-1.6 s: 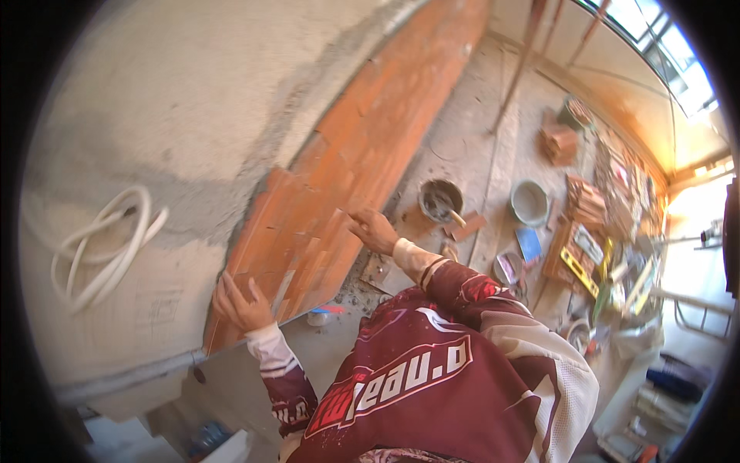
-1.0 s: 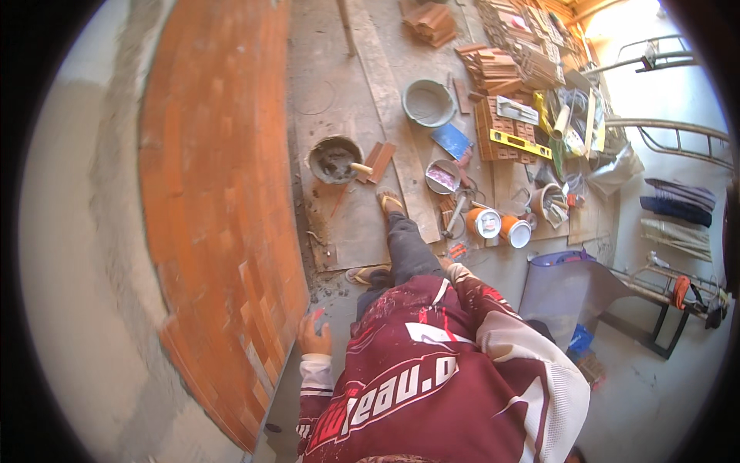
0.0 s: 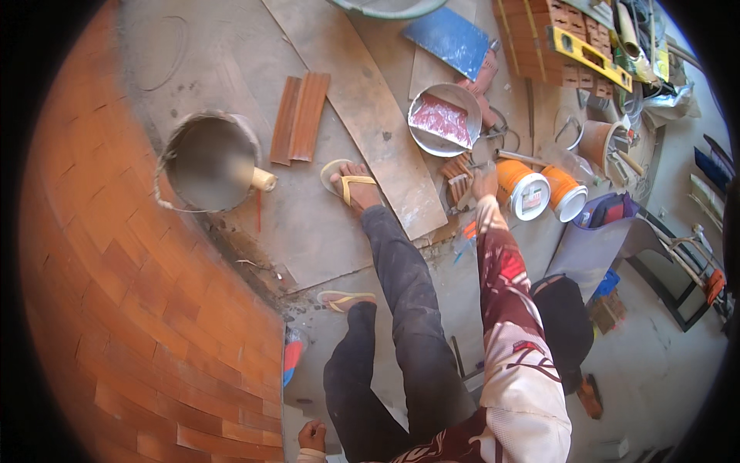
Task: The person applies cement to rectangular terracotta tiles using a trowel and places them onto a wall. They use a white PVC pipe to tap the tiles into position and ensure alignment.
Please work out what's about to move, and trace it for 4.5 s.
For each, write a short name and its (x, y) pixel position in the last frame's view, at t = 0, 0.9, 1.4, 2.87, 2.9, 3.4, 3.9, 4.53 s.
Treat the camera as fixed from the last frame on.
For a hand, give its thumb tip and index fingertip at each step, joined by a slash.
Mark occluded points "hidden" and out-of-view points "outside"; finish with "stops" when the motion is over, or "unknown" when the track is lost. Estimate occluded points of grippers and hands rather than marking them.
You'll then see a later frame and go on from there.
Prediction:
hammer with white PVC pipe handle: (480, 156) outside hidden outside outside outside outside outside
left hand: (323, 425)/(319, 420) outside outside outside stops
right hand: (476, 169)/(493, 165) outside unknown

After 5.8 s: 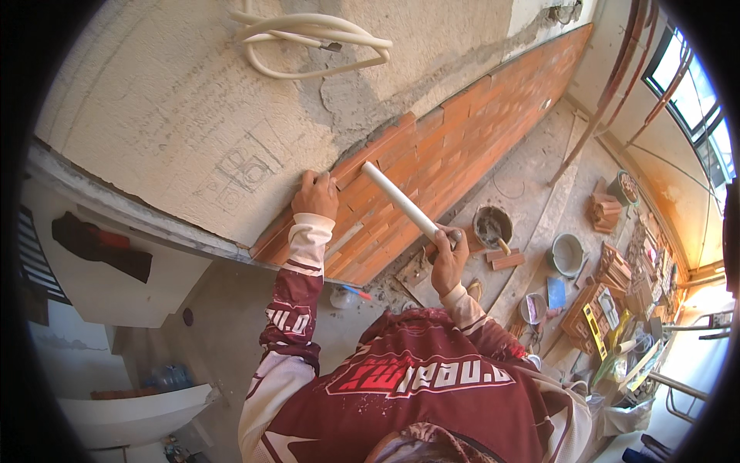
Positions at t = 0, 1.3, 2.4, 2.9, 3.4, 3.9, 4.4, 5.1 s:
hammer with white PVC pipe handle: (407, 206) (424, 240) (444, 247) (465, 186) (457, 160) (406, 226) (383, 226) (391, 225)
left hand: (333, 180)/(328, 181) (355, 210)/(364, 207) (305, 242)/(303, 235) (327, 195)/(321, 180) (336, 184)/(329, 177) (327, 186)/(325, 176) stops
right hand: (439, 231)/(438, 231) (456, 248)/(455, 246) (471, 260)/(468, 262) (486, 213)/(483, 213) (485, 184)/(484, 186) (442, 242)/(442, 242) (416, 249)/(421, 247) (424, 244)/(426, 242)

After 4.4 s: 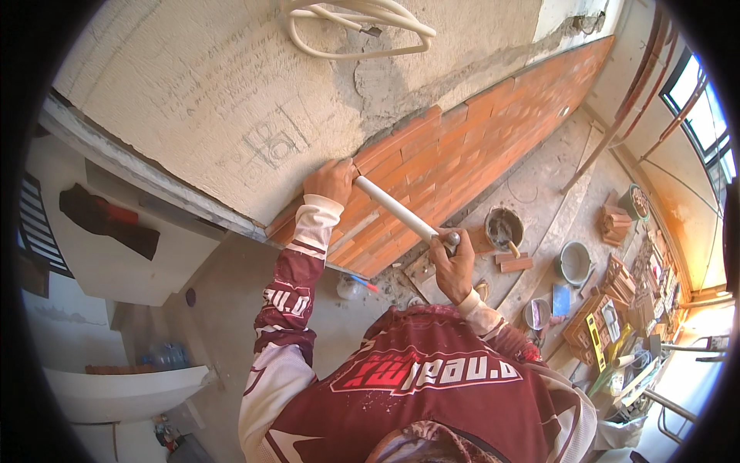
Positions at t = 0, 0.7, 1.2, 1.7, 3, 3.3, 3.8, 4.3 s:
hammer with white PVC pipe handle: (404, 214) (411, 215) (465, 185) (477, 152) (466, 187) (446, 193) (442, 190) (435, 196)
left hand: (351, 169)/(349, 162) (351, 170)/(348, 161) (355, 162)/(350, 162) (356, 161)/(351, 159) (374, 225)/(368, 213) (347, 256)/(340, 248) (346, 262)/(340, 257) (335, 250)/(330, 245)
right hand: (435, 239)/(440, 238) (442, 236)/(444, 234) (487, 211)/(490, 213) (497, 179)/(500, 182) (493, 209)/(494, 213) (481, 212)/(482, 216) (478, 209)/(479, 212) (473, 215)/(474, 218)

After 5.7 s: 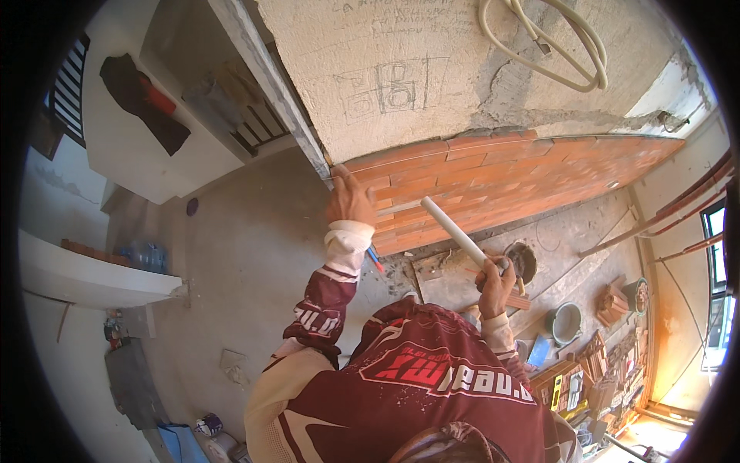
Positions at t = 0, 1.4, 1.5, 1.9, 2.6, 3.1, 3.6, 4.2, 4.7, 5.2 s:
hammer with white PVC pipe handle: (460, 237) (505, 325) (499, 341) (491, 346) (495, 343) (506, 335) stops
trowel with wooden handle: hidden (523, 280) (523, 280) (523, 280) (523, 280) (521, 273) (509, 303) (512, 292) (518, 306) (545, 247)
left hand: (371, 188)/(346, 160) (455, 272)/(459, 257) (453, 291)/(458, 279) (421, 323)/(418, 312) (411, 367)/(385, 342) (413, 369)/(386, 348) (411, 370)/(385, 350) (407, 373)/(384, 351) (415, 356)/(391, 336) (410, 312)/(396, 312)
right hand: (490, 259)/(491, 261) (508, 339)/(507, 340) (502, 352)/(501, 352) (487, 355)/(485, 356) (489, 347)/(489, 353) (517, 280)/(514, 289) (501, 320)/(504, 317) (506, 301)/(498, 306) (516, 315)/(506, 325) (525, 268)/(533, 268)

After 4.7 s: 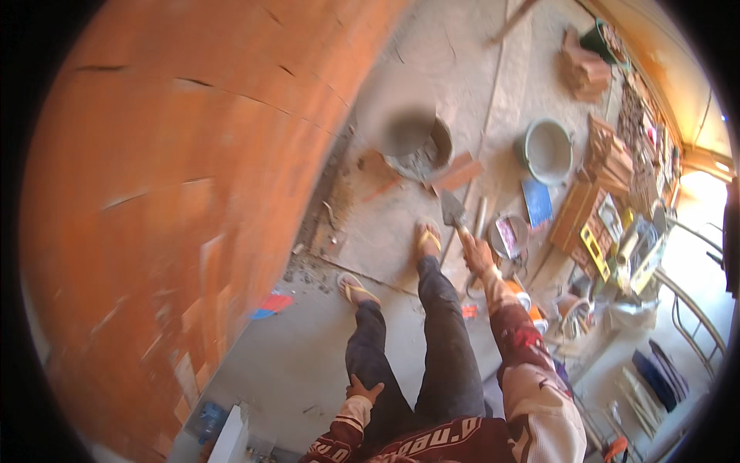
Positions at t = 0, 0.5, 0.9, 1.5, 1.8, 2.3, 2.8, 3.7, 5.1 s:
trowel with wooden handle: (459, 225) (355, 295) (133, 412) (112, 452) (125, 460) outside outside outside outside
left hand: (384, 385)/(350, 376) (332, 368)/(327, 367) (323, 364)/(322, 363) (317, 358)/(318, 359) (306, 352)/(303, 351) (313, 350)/(312, 348) (311, 352)/(306, 351) (311, 355)/(309, 354) (306, 370)/(305, 370)
right hand: (466, 233)/(463, 250) (369, 328)/(390, 303) (234, 431)/(237, 419) outside outside outside outside outside outside

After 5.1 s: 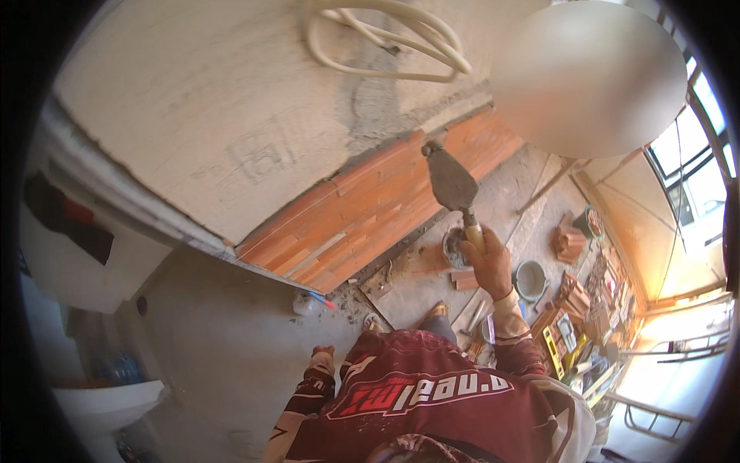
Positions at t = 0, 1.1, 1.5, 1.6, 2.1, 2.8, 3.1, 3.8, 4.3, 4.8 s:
trowel with wooden handle: (464, 204) (462, 272) (472, 313) (473, 316) (477, 331) (466, 271) (460, 264) stops
rectangular terracotta tile: (467, 285) (467, 285) (467, 285) (467, 285) (473, 287) (441, 288) (443, 281) (477, 253) (475, 224) (458, 186)
left hand: (332, 347)/(326, 351) (397, 348)/(391, 350) (443, 307)/(437, 305) (449, 299)/(445, 295) (457, 290)/(458, 283) (431, 299)/(434, 295) (428, 295)/(431, 291) (454, 257)/(445, 256) (453, 242)/(452, 239) (434, 201)/(429, 203)
right hand: (465, 245)/(476, 226) (458, 275)/(453, 283) (466, 308)/(465, 314) (468, 313)/(467, 318) (472, 327)/(472, 332) (471, 274)/(466, 280) (468, 273)/(459, 277) (502, 242)/(495, 237) (473, 256)/(477, 227) (479, 176)/(477, 170)

